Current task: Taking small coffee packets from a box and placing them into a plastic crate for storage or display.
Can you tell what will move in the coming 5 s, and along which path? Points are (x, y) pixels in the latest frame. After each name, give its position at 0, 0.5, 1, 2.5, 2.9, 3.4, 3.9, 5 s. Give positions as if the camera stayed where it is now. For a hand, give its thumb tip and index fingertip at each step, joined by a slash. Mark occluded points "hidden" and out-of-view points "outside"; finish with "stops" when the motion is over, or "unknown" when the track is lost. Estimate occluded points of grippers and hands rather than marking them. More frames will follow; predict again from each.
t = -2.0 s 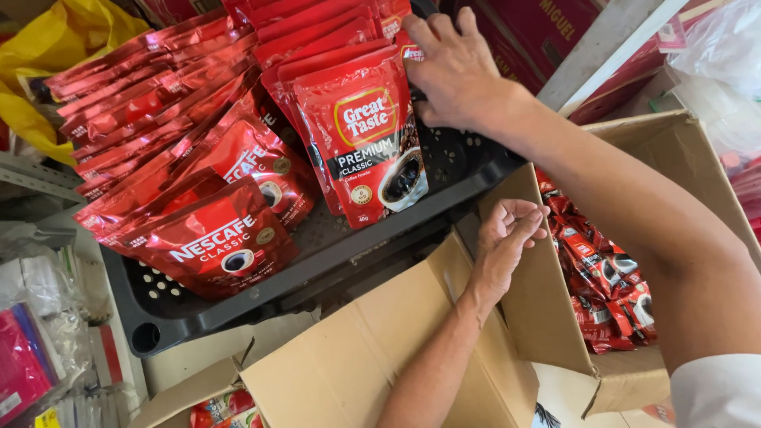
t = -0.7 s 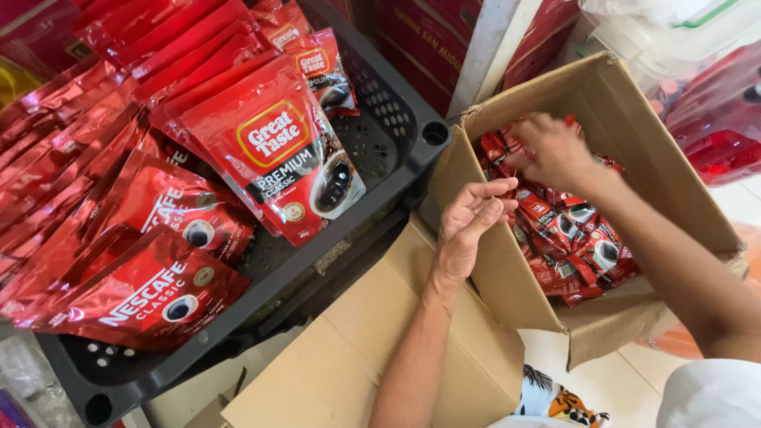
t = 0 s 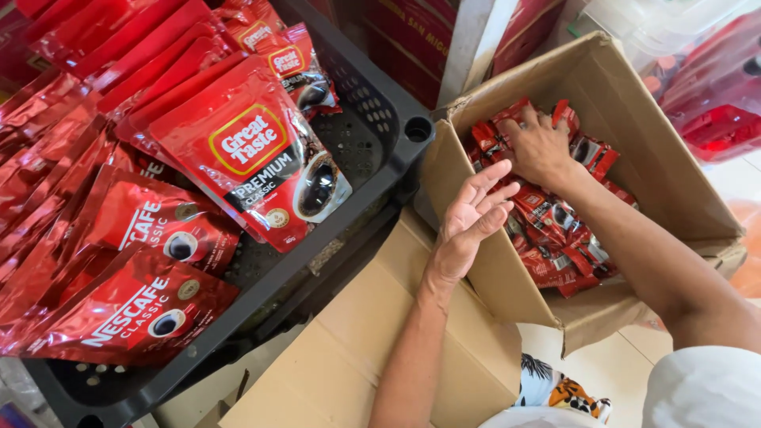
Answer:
small red Great Taste coffee packet: hidden (504, 126) (509, 122) (472, 191) (463, 192) (477, 172) (460, 171) (459, 163)
left hand: (502, 214)/(502, 168) (500, 213)/(496, 165) (498, 203)/(460, 155) (442, 182)/(447, 183) (421, 182)/(428, 183) (471, 193)/(455, 165) (448, 186)/(440, 170) (444, 188)/(440, 174)
right hand: (506, 153)/(505, 123) (524, 137)/(514, 112) (548, 105)/(538, 105) (487, 168)/(503, 162) (481, 161)/(484, 170) (489, 128)/(489, 140) (492, 153)/(483, 145) (491, 138)/(479, 129)

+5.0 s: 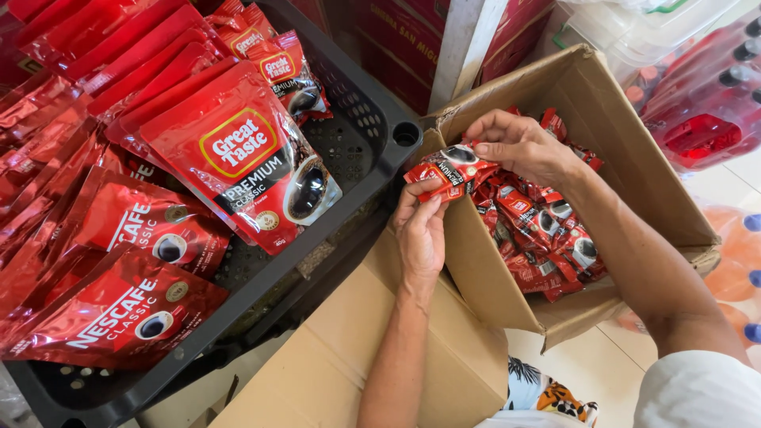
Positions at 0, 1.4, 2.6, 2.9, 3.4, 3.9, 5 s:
small red Great Taste coffee packet: (451, 171) (441, 184) (444, 191) (444, 191) (454, 195) (460, 201) (462, 186)
left hand: (436, 196)/(432, 182) (453, 193)/(424, 168) (439, 186)/(434, 171) (432, 186)/(439, 173) (437, 185)/(454, 178) (443, 188)/(455, 182) (454, 191)/(440, 180)
right hand: (481, 146)/(470, 138) (468, 183)/(460, 169) (463, 184)/(451, 164) (462, 185)/(447, 163) (462, 177)/(449, 167) (464, 178)/(450, 170) (472, 158)/(469, 158)

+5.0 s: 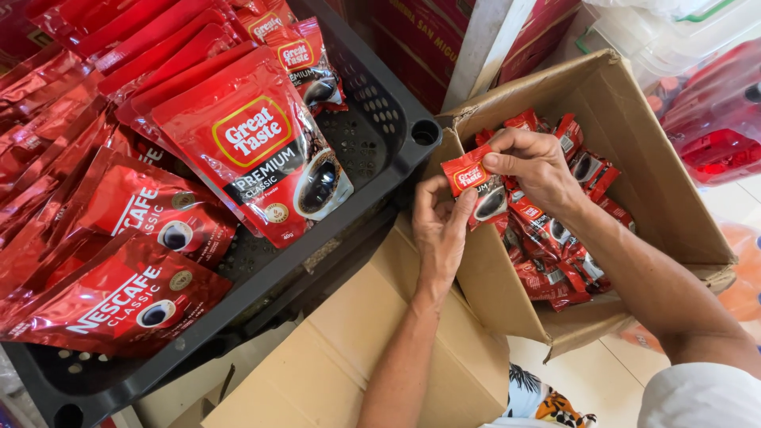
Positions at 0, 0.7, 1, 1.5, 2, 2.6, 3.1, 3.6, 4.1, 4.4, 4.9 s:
small red Great Taste coffee packet: (478, 188) (478, 187) (502, 132) (337, 60) (329, 104) (323, 114) stops
small red Great Taste coffee packet: hidden hidden hidden hidden hidden hidden hidden (546, 157) (535, 161) (532, 177) (524, 191)
left hand: (471, 192)/(456, 181) (442, 186)/(451, 175) (432, 184)/(441, 169) (432, 185)/(444, 171) (436, 185)/(451, 173) (444, 190)/(455, 177) (468, 205)/(487, 179) (464, 205)/(481, 177) (463, 201)/(464, 176) (474, 203)/(467, 172) (498, 222)/(485, 185)
right hand: (490, 160)/(488, 159) (495, 162)/(491, 160) (540, 108)/(537, 98) (368, 29)/(365, 13) (340, 73)/(335, 56) (475, 78)/(475, 55) (517, 193)/(515, 161) (547, 171)/(536, 154) (565, 129)/(562, 123) (573, 152)/(572, 144) (577, 182)/(572, 179)

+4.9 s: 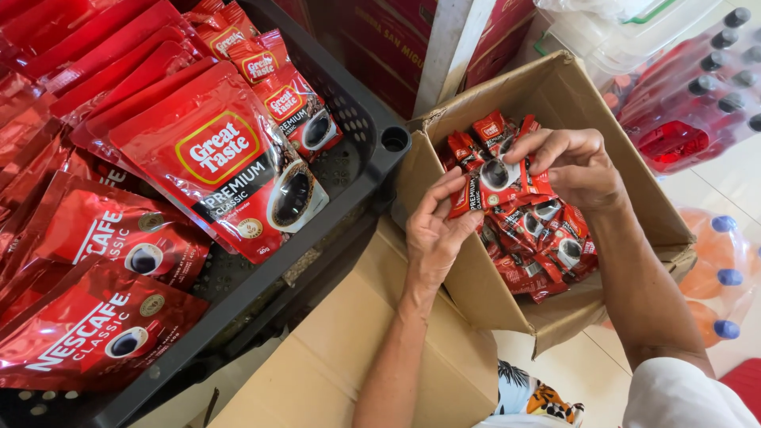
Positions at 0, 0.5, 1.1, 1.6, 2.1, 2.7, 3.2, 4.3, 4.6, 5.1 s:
small red Great Taste coffee packet: (499, 184) (477, 188) (466, 170) (468, 187) (472, 202) (482, 218) (481, 204) (479, 201) (468, 203) (476, 179)
left hand: (478, 215)/(463, 181) (456, 206)/(445, 191) (459, 205)/(445, 182) (469, 211)/(450, 179) (468, 214)/(458, 182) (472, 208)/(465, 207) (453, 200)/(462, 190) (455, 201)/(458, 190) (443, 200)/(448, 192) (457, 201)/(456, 178)
right hand: (547, 174)/(543, 170) (494, 191)/(484, 167) (488, 189)/(489, 167) (487, 173)/(480, 176) (490, 196)/(485, 190) (485, 185)/(471, 188) (492, 183)/(489, 182) (491, 181)/(491, 181) (486, 199)/(478, 186) (492, 178)/(492, 172)

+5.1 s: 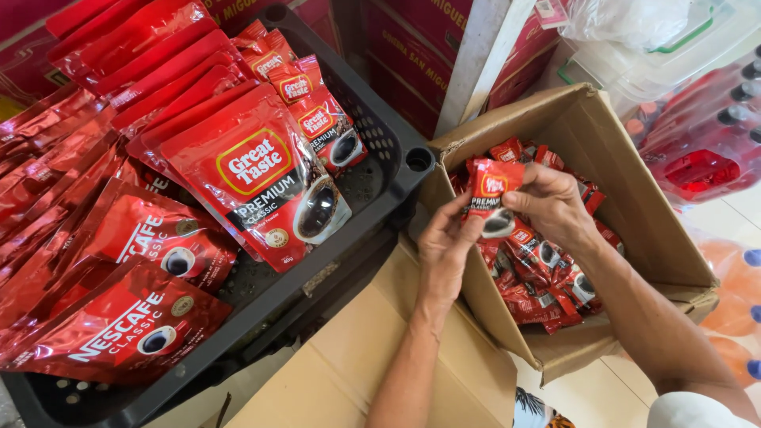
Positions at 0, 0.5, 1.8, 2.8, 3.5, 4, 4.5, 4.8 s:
small red Great Taste coffee packet: (492, 197) (482, 211) (480, 201) (475, 201) (468, 198) (471, 199) (484, 205) (489, 202)
left hand: (473, 218)/(473, 196) (453, 216)/(458, 211) (472, 216)/(464, 207) (472, 219)/(453, 204) (473, 219)/(448, 198) (476, 221)/(452, 199) (488, 229)/(468, 202) (496, 233)/(473, 203)
right hand: (509, 198)/(509, 192) (503, 204)/(497, 194) (502, 201)/(498, 187) (488, 209)/(488, 191) (483, 219)/(478, 181) (484, 221)/(479, 184) (491, 215)/(484, 182) (495, 212)/(488, 179)

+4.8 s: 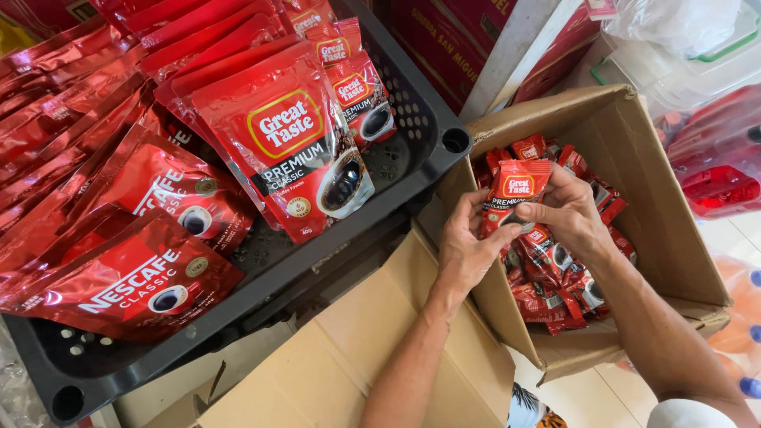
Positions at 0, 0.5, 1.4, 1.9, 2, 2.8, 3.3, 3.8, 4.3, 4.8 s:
left hand: (519, 229)/(497, 195) (520, 231)/(498, 193) (517, 233)/(498, 196) (517, 234)/(496, 199) (517, 233)/(497, 199) (507, 215)/(493, 190) (506, 213)/(500, 190) (494, 206)/(502, 201) (488, 204)/(497, 209) (488, 202)/(489, 203)
right hand: (521, 207)/(517, 171) (525, 208)/(520, 171) (526, 207)/(526, 170) (524, 208)/(524, 174) (525, 206)/(525, 172) (561, 182)/(534, 170) (541, 186)/(530, 175) (542, 189)/(525, 176) (535, 192)/(531, 179) (526, 197)/(517, 186)

